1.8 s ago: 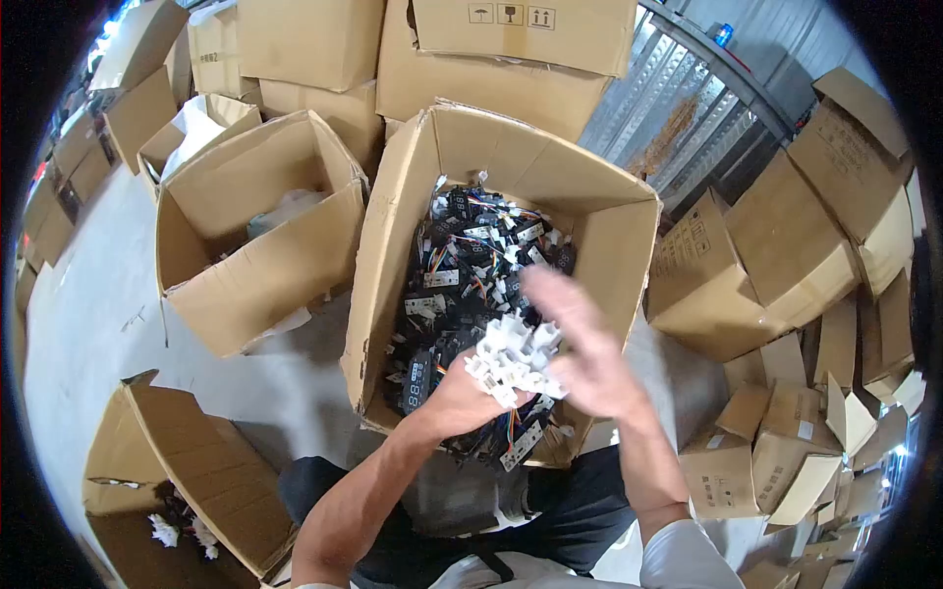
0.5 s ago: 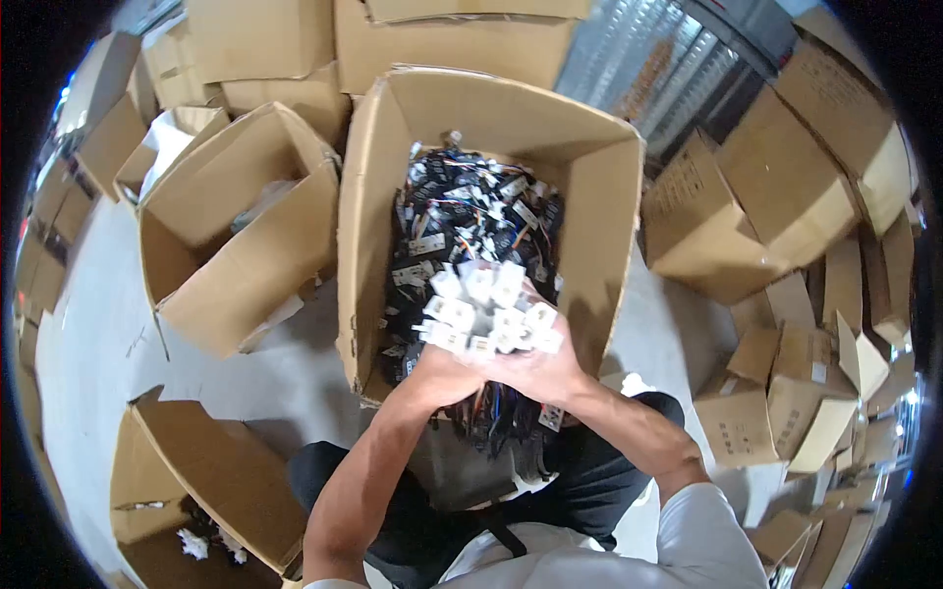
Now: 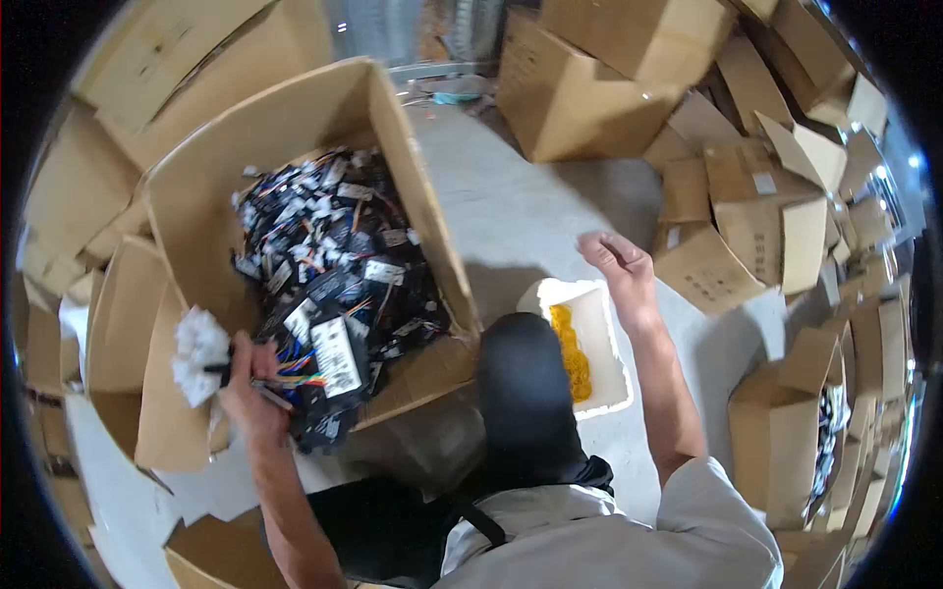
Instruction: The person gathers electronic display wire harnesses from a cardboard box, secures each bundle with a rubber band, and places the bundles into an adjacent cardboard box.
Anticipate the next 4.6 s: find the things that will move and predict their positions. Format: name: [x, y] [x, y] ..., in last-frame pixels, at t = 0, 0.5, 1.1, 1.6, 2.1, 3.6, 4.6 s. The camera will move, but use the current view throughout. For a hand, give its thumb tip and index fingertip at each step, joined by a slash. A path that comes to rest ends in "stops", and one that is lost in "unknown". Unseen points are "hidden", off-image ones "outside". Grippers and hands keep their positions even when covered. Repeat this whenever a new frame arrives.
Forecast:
large bundle of wire harnesses with white connectors: [273, 374] [310, 398] [307, 378] [300, 375] [258, 377] [249, 373] [263, 389]
yellow rubber band: hidden hidden [589, 350] [339, 318] [275, 335] [262, 339] [265, 384]
left hand: [241, 336]/[248, 357] [275, 375]/[287, 392] [278, 353]/[281, 365] [312, 351]/[310, 318] [268, 358]/[267, 344] [248, 346]/[243, 331] [259, 364]/[254, 353]
right hand: [589, 257]/[583, 244] [566, 355]/[565, 355] [588, 347]/[589, 352] [363, 305]/[364, 304] [284, 296]/[286, 319] [305, 260]/[269, 315] [331, 449]/[286, 394]

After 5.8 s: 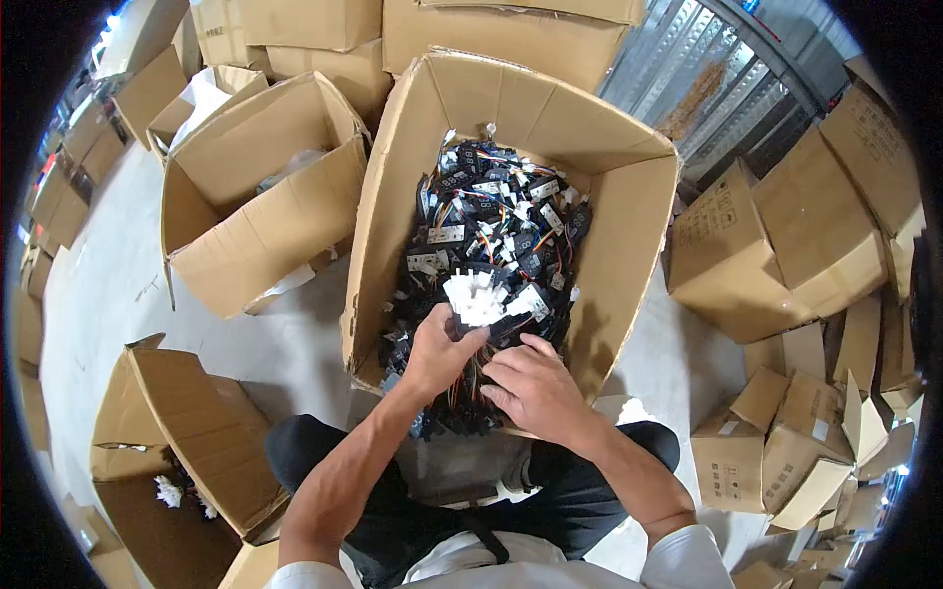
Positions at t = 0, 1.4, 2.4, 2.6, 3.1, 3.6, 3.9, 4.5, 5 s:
large bundle of wire harnesses with white connectors: [469, 346] [455, 334] [471, 337] [494, 352] [501, 355] [500, 348] [502, 349] [487, 355] [483, 358]
left hand: [484, 328]/[472, 314] [495, 359]/[517, 327] [495, 341]/[499, 315] [520, 367]/[523, 324] [517, 367]/[518, 333] [510, 353]/[506, 314] [516, 354]/[516, 321] [508, 366]/[503, 324] [511, 367]/[501, 324]
right hand: [486, 394]/[490, 377] [691, 302]/[568, 292] [483, 389]/[488, 350] [491, 378]/[490, 354] [501, 376]/[503, 348] [528, 364]/[554, 306] [537, 352]/[548, 333] [531, 370]/[544, 340] [538, 379]/[549, 349]

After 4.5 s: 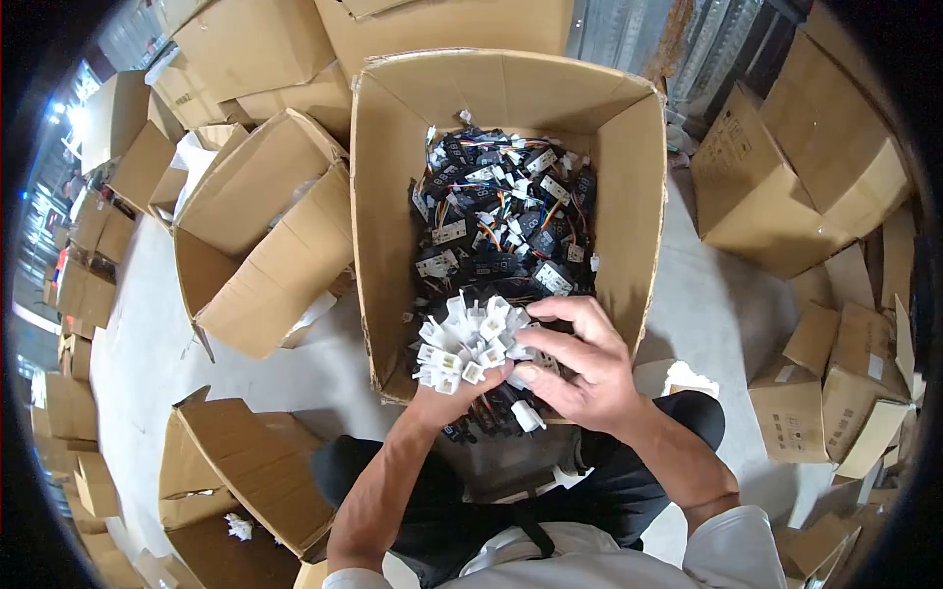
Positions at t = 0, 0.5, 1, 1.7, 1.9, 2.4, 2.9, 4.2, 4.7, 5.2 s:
large bundle of wire harnesses with white connectors: [479, 361] [477, 364] [481, 372] [489, 381] [493, 390] [493, 388] [496, 394] [511, 396] [512, 383] [293, 354]
left hand: [509, 366]/[499, 322] [509, 367]/[496, 323] [515, 382]/[504, 336] [518, 397]/[511, 351] [517, 411]/[515, 348] [522, 399]/[513, 345] [527, 412]/[521, 373] [533, 435]/[535, 376] [541, 430]/[539, 378] [270, 473]/[195, 446]
right hand: [521, 373]/[527, 340] [531, 380]/[535, 347] [526, 372]/[534, 339] [526, 390]/[525, 369] [520, 388]/[519, 354] [532, 380]/[531, 360] [528, 391]/[512, 371] [528, 407]/[512, 355] [516, 422]/[502, 369] [541, 362]/[533, 344]

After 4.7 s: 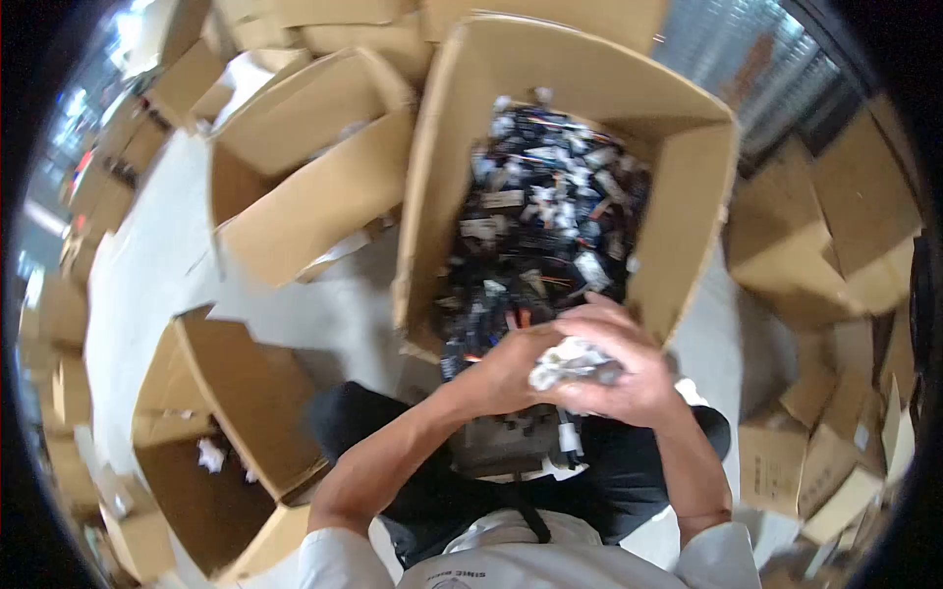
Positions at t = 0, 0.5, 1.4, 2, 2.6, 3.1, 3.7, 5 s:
large bundle of wire harnesses with white connectors: [538, 358] [328, 281] [235, 477] stops
small bundle of wire harnesses with white connectors: hidden hidden hidden hidden hidden [594, 209] [497, 237] [423, 218]
left hand: [579, 403]/[584, 352] [295, 395]/[212, 346] [186, 500]/[189, 492] [426, 216]/[434, 203] [412, 181]/[421, 179] [434, 199]/[444, 194] [515, 205]/[535, 211] [441, 185]/[448, 214]
right hand: [564, 387]/[567, 330] [600, 332]/[593, 315] [519, 381]/[518, 365] [521, 323]/[528, 315] [520, 256]/[521, 256] [590, 204]/[599, 216] [552, 255]/[556, 258] [593, 365]/[601, 361]

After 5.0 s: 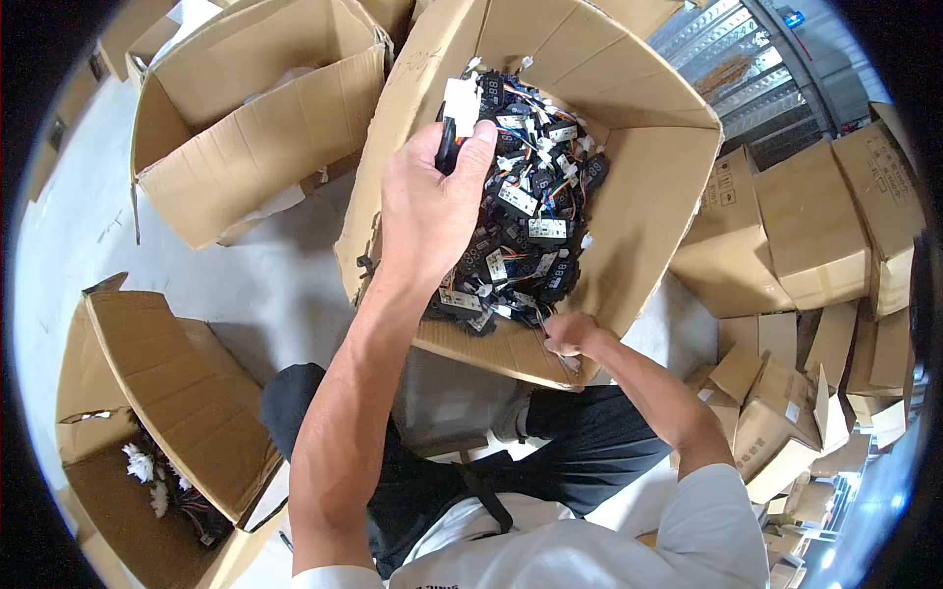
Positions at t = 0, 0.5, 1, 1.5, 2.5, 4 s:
small bundle of wire harnesses with white connectors: [451, 162] [450, 161] [478, 161] [479, 186] [513, 213] [447, 186]
left hand: [489, 126]/[480, 163] [491, 126]/[474, 169] [515, 136]/[490, 171] [521, 146]/[505, 168] [554, 185]/[536, 205] [480, 123]/[486, 141]
right hand: [551, 339]/[556, 335] [566, 322]/[568, 325] [520, 347]/[556, 367] [565, 348]/[560, 341] [602, 287]/[612, 286] [509, 291]/[503, 281]

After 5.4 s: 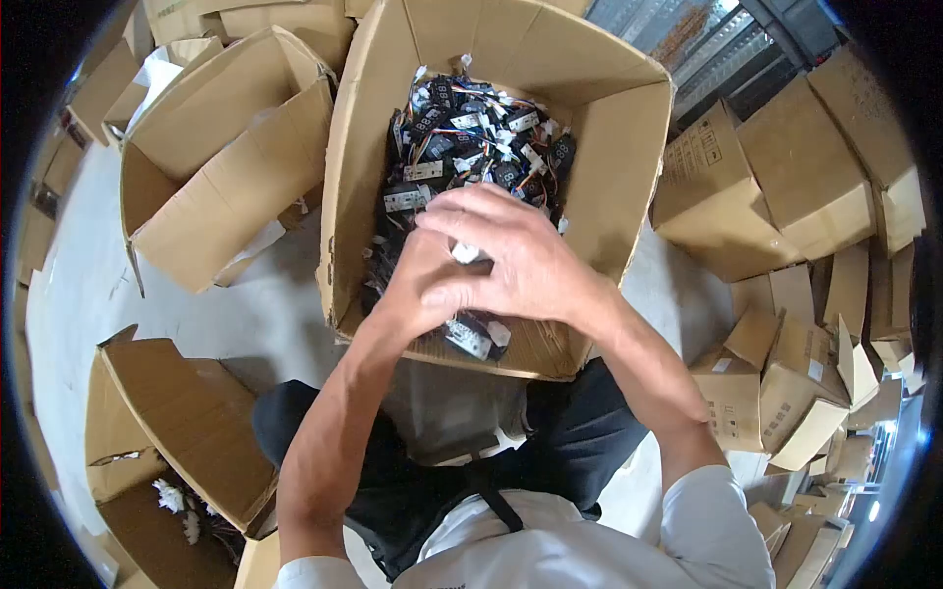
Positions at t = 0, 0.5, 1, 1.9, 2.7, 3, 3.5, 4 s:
small bundle of wire harnesses with white connectors: [461, 280] [423, 242] [261, 236] [370, 262] [186, 241] [208, 244] [236, 243] [383, 243]
single display wire harness: hidden hidden hidden hidden hidden [448, 267] [476, 271] [457, 307]
left hand: [497, 260]/[496, 233] [443, 217]/[432, 223] [262, 179]/[274, 204] [380, 230]/[398, 182] [173, 200]/[189, 187] [177, 197]/[200, 189] [226, 192]/[239, 201] [407, 211]/[424, 214]
right hand: [441, 283]/[436, 216] [487, 143]/[472, 136] [490, 366]/[476, 357] [504, 343]/[491, 334] [501, 293]/[502, 288] [433, 271]/[452, 266] [451, 255]/[461, 257] [460, 303]/[460, 294]

